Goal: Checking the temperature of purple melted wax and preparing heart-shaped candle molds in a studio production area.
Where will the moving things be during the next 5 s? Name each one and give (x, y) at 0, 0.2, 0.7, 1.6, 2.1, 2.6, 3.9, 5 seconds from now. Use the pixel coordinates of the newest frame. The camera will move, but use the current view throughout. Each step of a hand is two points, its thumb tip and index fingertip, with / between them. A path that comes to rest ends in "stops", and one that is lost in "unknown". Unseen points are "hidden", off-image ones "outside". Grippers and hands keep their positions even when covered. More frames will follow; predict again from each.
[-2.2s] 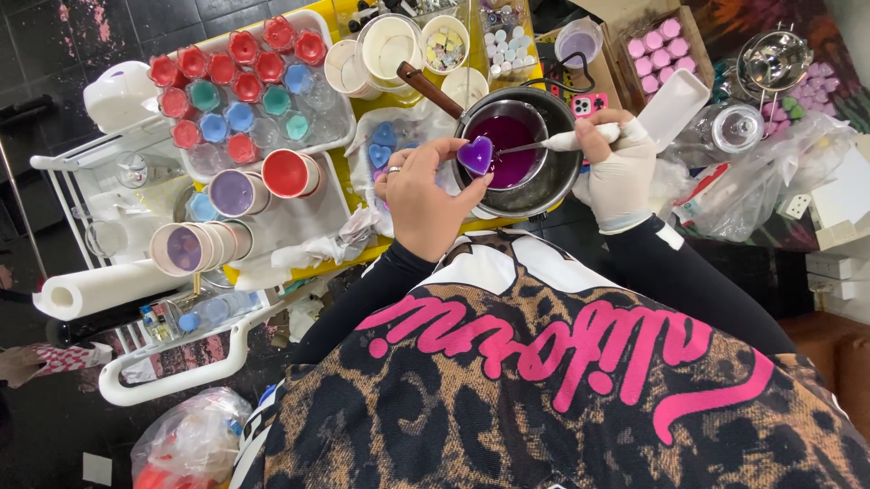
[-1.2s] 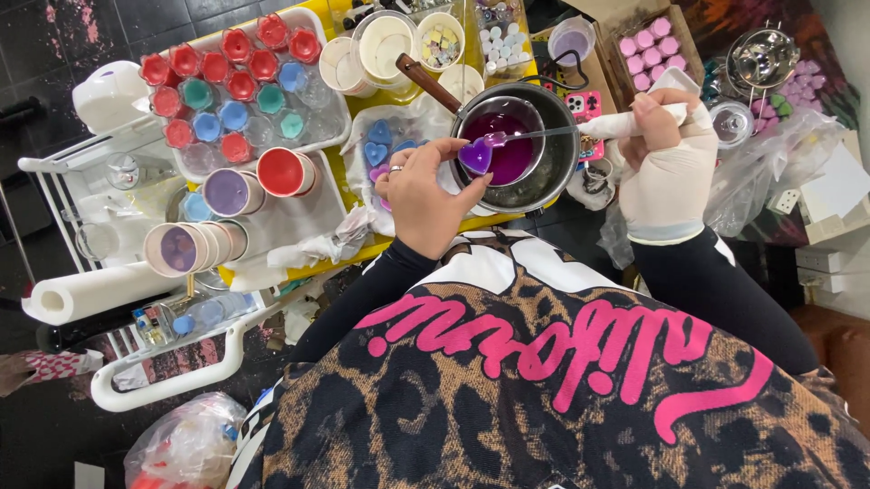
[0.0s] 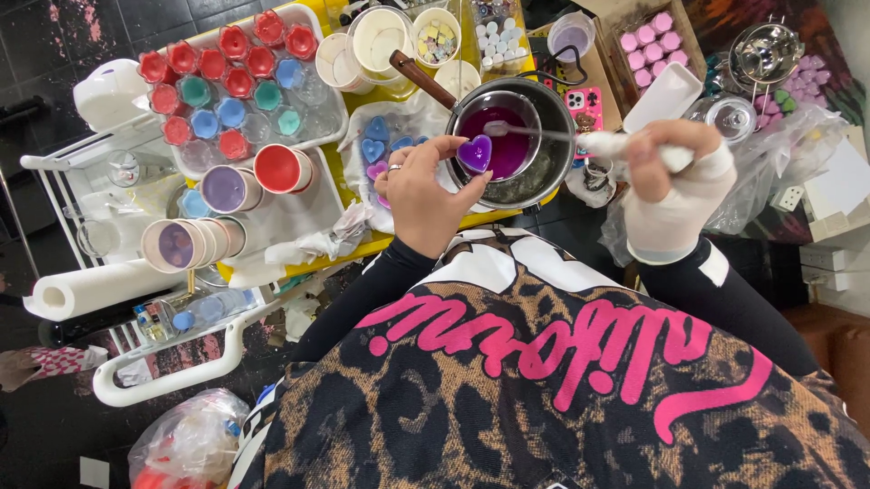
long metal spoon with white wrapped handle: (585, 140) (581, 124) (548, 133) (563, 127) (593, 114) stops
heart mold full of dark purple wax: (474, 152) (472, 155) (463, 159) (459, 160) (454, 158) (459, 170) (463, 170) (507, 170)
left hand: (484, 177)/(461, 144) (484, 178)/(460, 147) (475, 182)/(451, 153) (472, 184)/(448, 150) (466, 181)/(443, 153) (472, 194)/(447, 163) (463, 194)/(447, 162) (459, 149)/(464, 139)
right hand: (643, 142)/(651, 142) (629, 117)/(638, 113) (577, 151)/(590, 127) (596, 133)/(611, 96) (668, 115)/(683, 109) (485, 196)/(509, 139) (454, 189)/(464, 140) (496, 190)/(518, 142)

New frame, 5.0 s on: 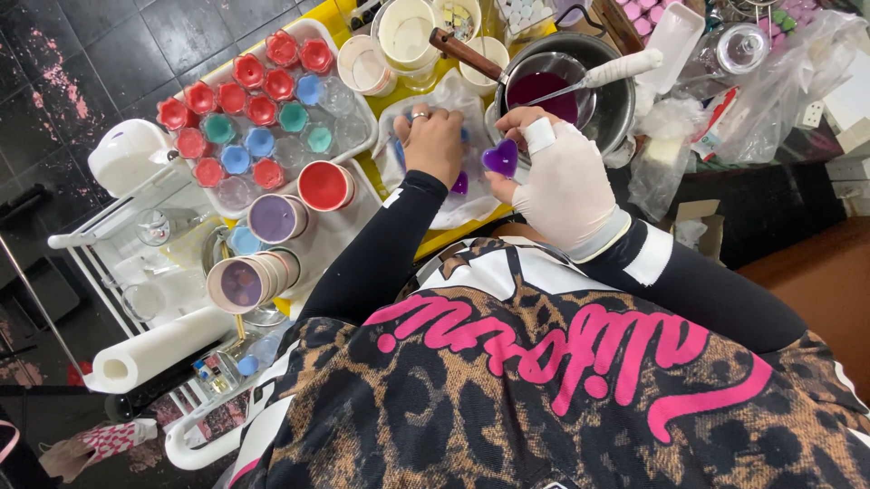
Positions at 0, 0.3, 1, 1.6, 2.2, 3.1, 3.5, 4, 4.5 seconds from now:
heart mold full of dark purple wax: (500, 158) (497, 161) (492, 166) (495, 170) (485, 168) (448, 164) (450, 170) (450, 172) (442, 155)
blue silicone heart mold: hidden hidden hidden hidden (433, 110) (392, 166) (406, 118) (428, 101) (382, 155)
left hand: (452, 138)/(455, 126) (456, 132)/(452, 100) (445, 157)/(432, 119) (455, 142)/(438, 104) (435, 114)/(413, 84) (395, 170)/(376, 146) (414, 108)/(405, 109) (421, 87)/(408, 87) (372, 153)/(357, 143)
right hand: (494, 179)/(506, 126) (490, 182)/(502, 129) (486, 186)/(495, 133) (488, 190)/(498, 140) (480, 190)/(486, 142) (449, 181)/(453, 140) (452, 187)/(452, 148) (452, 188)/(454, 151) (441, 169)/(444, 136)

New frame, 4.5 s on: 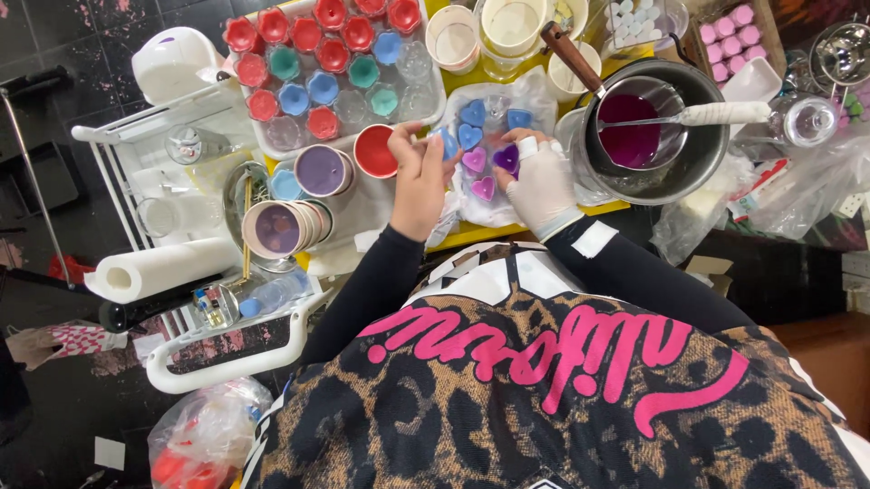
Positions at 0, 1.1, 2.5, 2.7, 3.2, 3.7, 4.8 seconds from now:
long metal spoon with white wrapped handle: (682, 117) (682, 117) (682, 117) (605, 161) (598, 170) (608, 163) (600, 157)
heart mold full of dark purple wax: (507, 159) (492, 152) hidden (453, 191) stops
blue silicone heart mold: (444, 144) (412, 170) (515, 191) (519, 209) (525, 218) (533, 224) (483, 189)
left hand: (437, 140)/(422, 127) (403, 168)/(390, 152) (523, 217)/(518, 163) (517, 227)/(523, 180) (530, 246)/(522, 179) (535, 251)/(536, 201) (494, 213)/(472, 171)
right hand: (497, 172)/(509, 140) (488, 167)/(496, 130) (663, 154)/(718, 98) (646, 161)/(685, 112) (630, 176)/(633, 143) (634, 157)/(652, 139) (638, 129)/(634, 126)

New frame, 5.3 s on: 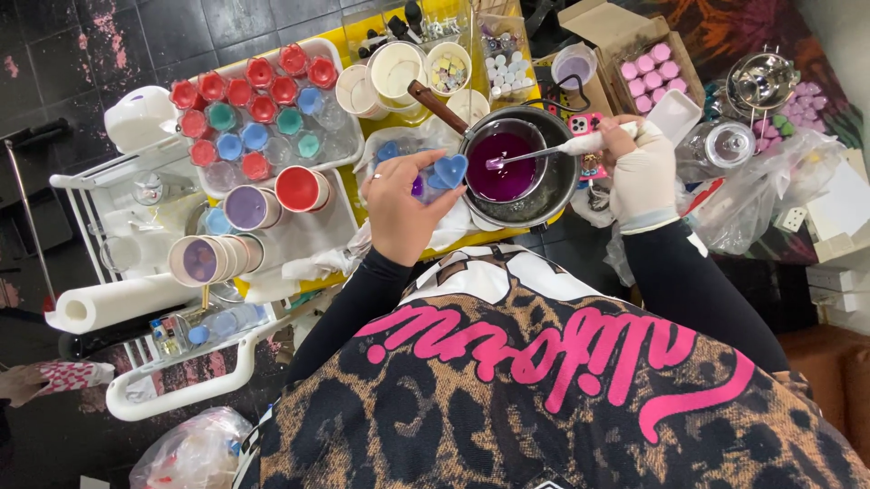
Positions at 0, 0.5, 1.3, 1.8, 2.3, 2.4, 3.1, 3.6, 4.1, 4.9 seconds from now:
long metal spoon with white wrapped handle: (561, 148) (619, 133) (611, 155) (609, 162) (570, 148) (559, 147) (570, 144) (604, 138) (602, 154) (596, 150)
blue silicone heart mold: (449, 171) (505, 166) (511, 171) (507, 171) (488, 174) (478, 172) (459, 177) (496, 171) (504, 173) (498, 178)
left hand: (461, 192)/(442, 157) (514, 190)/(495, 157) (520, 195)/(501, 161) (518, 195)/(497, 161) (503, 196)/(478, 164) (494, 194)/(465, 164) (476, 197)/(446, 170) (507, 195)/(486, 164) (514, 196)/(494, 162) (506, 200)/(486, 168)
right hand: (609, 124)/(608, 124) (690, 105)/(690, 110) (664, 140)/(667, 142) (665, 167)/(672, 163) (600, 136)/(603, 133) (591, 134)/(593, 132) (620, 121)/(620, 122) (667, 112)/(672, 111) (661, 133)/(662, 134) (646, 131)/(650, 132)

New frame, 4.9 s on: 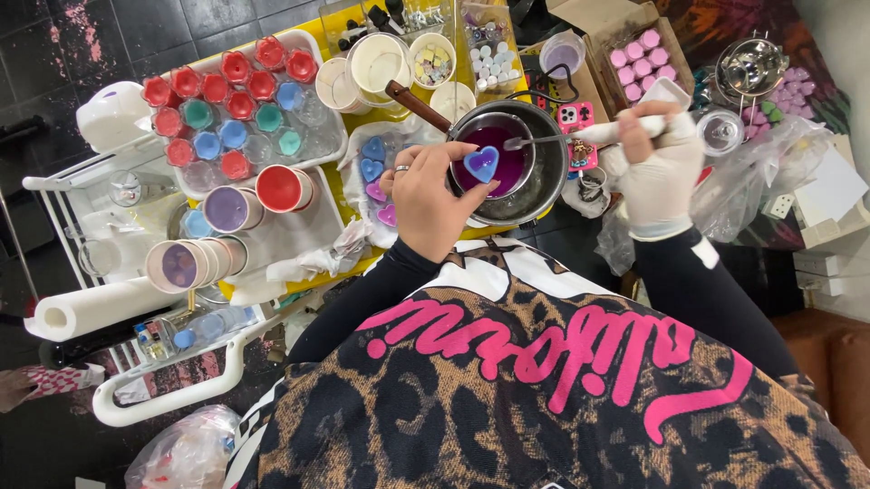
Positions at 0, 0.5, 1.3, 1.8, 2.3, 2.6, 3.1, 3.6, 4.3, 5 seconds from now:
long metal spoon with white wrapped handle: (579, 134) (546, 144) (570, 127) (579, 137) (573, 153) (583, 145) (541, 137) (539, 134) (577, 134) (572, 167)
blue silicone heart mold: (481, 163) (467, 168) (461, 169) (481, 165) (482, 167) (479, 166) (458, 162) (440, 162) (477, 167) (485, 178)
left hand: (490, 186)/(469, 153) (476, 191)/(458, 156) (471, 194)/(451, 159) (489, 187)/(470, 154) (490, 188)/(470, 155) (489, 189)/(468, 156) (471, 185)/(445, 154) (455, 183)/(427, 156) (489, 188)/(464, 157) (496, 199)/(474, 167)
right hand: (628, 114)/(632, 116) (577, 125)/(578, 123) (629, 103)/(631, 104) (640, 109)/(646, 108) (616, 145)/(624, 146) (637, 139)/(645, 138) (569, 122)/(571, 118) (585, 108)/(586, 108) (637, 106)/(643, 105) (617, 167)/(625, 170)

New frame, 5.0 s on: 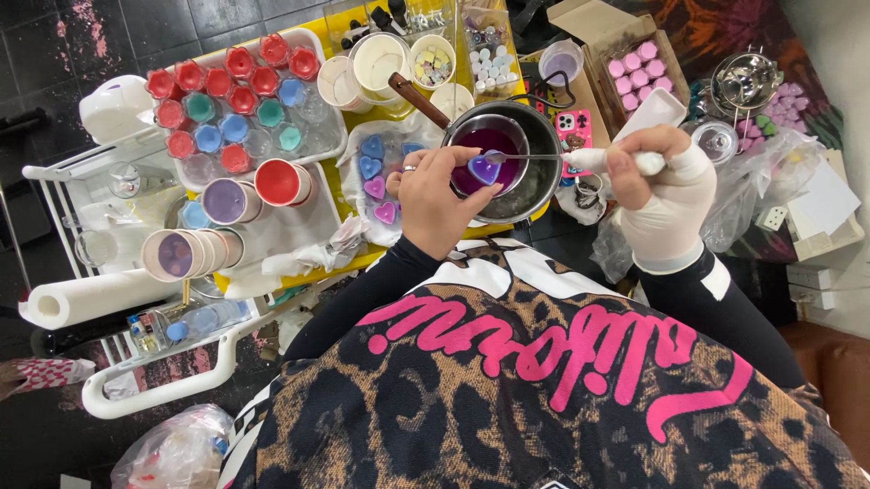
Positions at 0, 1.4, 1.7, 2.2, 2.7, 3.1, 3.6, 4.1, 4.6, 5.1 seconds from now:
long metal spoon with white wrapped handle: (571, 158) (550, 144) (544, 143) (569, 130) (581, 142) (582, 150) (598, 145) (548, 142) (551, 138) (595, 134)
blue silicone heart mold: (484, 168) (471, 169) (471, 166) (469, 161) (485, 160) (486, 165) (485, 162) (470, 167) (464, 166) (481, 163)
left hand: (495, 190)/(474, 158) (483, 193)/(458, 149) (481, 189)/(456, 142) (478, 184)/(457, 151) (496, 182)/(470, 143) (498, 187)/(472, 149) (496, 187)/(471, 148) (481, 187)/(458, 154) (476, 188)/(450, 158) (492, 188)/(468, 152)
right hand: (615, 158)/(623, 161) (578, 135)/(580, 131) (579, 123)/(580, 120) (626, 109)/(628, 109) (645, 118)/(648, 118) (640, 143)/(642, 142) (660, 138)/(665, 135) (581, 130)/(584, 128) (601, 119)/(601, 121) (661, 111)/(662, 113)

